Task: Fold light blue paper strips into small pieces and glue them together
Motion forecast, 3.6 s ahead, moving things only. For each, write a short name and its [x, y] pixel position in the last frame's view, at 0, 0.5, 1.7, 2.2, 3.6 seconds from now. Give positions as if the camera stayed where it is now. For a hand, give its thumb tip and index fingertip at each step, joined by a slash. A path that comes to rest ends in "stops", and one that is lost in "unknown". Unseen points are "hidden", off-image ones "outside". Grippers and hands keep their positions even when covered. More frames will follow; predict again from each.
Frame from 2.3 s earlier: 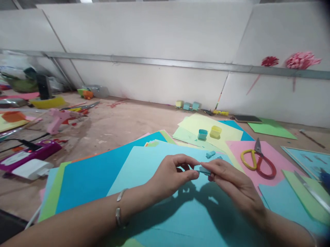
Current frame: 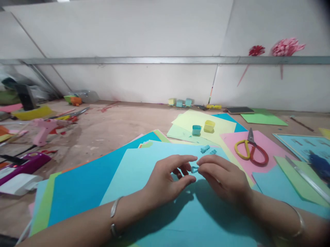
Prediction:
left hand: [193, 175]/[197, 162] [190, 174]/[194, 172] [193, 175]/[193, 180] [193, 176]/[194, 181] [190, 177]/[190, 158]
right hand: [206, 168]/[199, 175] [206, 166]/[199, 175] [201, 167]/[198, 166] [200, 171]/[197, 173] [184, 199]/[183, 200]

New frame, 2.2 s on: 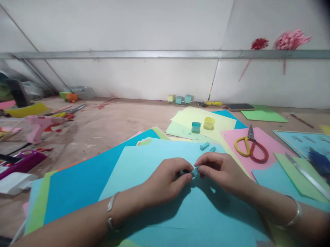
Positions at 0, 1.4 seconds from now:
light blue paper strip: [194, 172] [197, 165]
left hand: [192, 174]/[193, 179] [188, 176]/[189, 156]
right hand: [199, 169]/[196, 171] [182, 199]/[181, 199]

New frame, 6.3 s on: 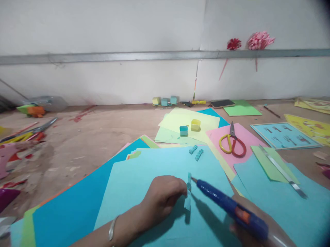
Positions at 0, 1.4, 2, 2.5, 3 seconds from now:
light blue paper strip: [189, 191] [203, 204] [197, 200] [198, 204] [196, 212]
dark blue hot glue gun: [234, 209] [222, 183] [222, 180] [225, 182] [218, 182]
left hand: [179, 186]/[184, 199] [189, 211]/[191, 218] [194, 207]/[194, 203] [192, 206]/[195, 216] [190, 214]/[190, 217]
right hand: [224, 216]/[227, 215] [199, 207]/[203, 197] [202, 202]/[203, 180] [204, 199]/[204, 191] [197, 211]/[200, 185]

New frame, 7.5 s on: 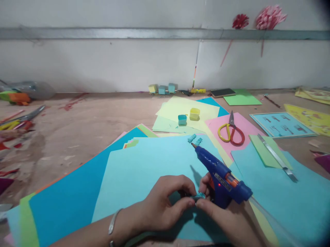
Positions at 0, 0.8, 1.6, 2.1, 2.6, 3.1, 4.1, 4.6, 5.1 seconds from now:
light blue paper strip: [199, 196] [196, 198] [192, 191] [188, 180] [186, 170] [185, 171] [186, 170] [186, 172] [183, 170]
dark blue hot glue gun: [223, 177] [225, 184] [277, 205] [279, 158] [281, 136] stops
left hand: [193, 200]/[193, 200] [194, 200]/[196, 200] [192, 189]/[189, 198] [190, 185]/[190, 192] [188, 178]/[186, 166] [182, 176]/[184, 173] [183, 173]/[187, 176] [183, 175]/[187, 180] [181, 172]/[186, 176]
right hand: [198, 195]/[203, 184] [200, 195]/[202, 191] [253, 210]/[245, 197] unknown

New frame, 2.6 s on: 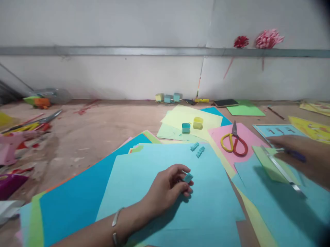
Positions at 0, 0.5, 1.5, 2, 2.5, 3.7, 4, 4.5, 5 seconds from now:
light blue paper strip: [188, 178] [187, 179] [188, 178] [188, 180] [186, 178] [183, 174] [185, 177] [186, 183] [188, 187]
left hand: [190, 186]/[188, 174] [184, 184]/[186, 181] [185, 182]/[189, 184] [185, 184]/[189, 189] [183, 180]/[188, 185] [181, 174]/[185, 178] [182, 178]/[189, 180] [186, 186]/[188, 179] [188, 193]/[184, 178]

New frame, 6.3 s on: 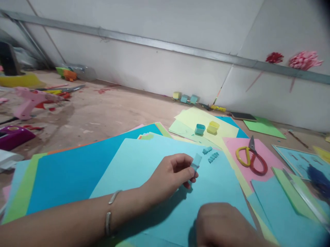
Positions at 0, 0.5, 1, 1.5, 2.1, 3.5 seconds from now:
light blue paper strip: [196, 163] [203, 175] [202, 179] [202, 181] [199, 185] [202, 190]
left hand: [202, 173]/[194, 171] [196, 179]/[201, 183] [195, 181]/[197, 189] [195, 185]/[197, 193] [192, 189]/[192, 198] [196, 191]/[197, 202]
right hand: [200, 241]/outside [208, 175]/[207, 180] [209, 179]/[208, 189] [207, 179]/[211, 192] [203, 185]/[205, 200] [206, 191]/[206, 199]

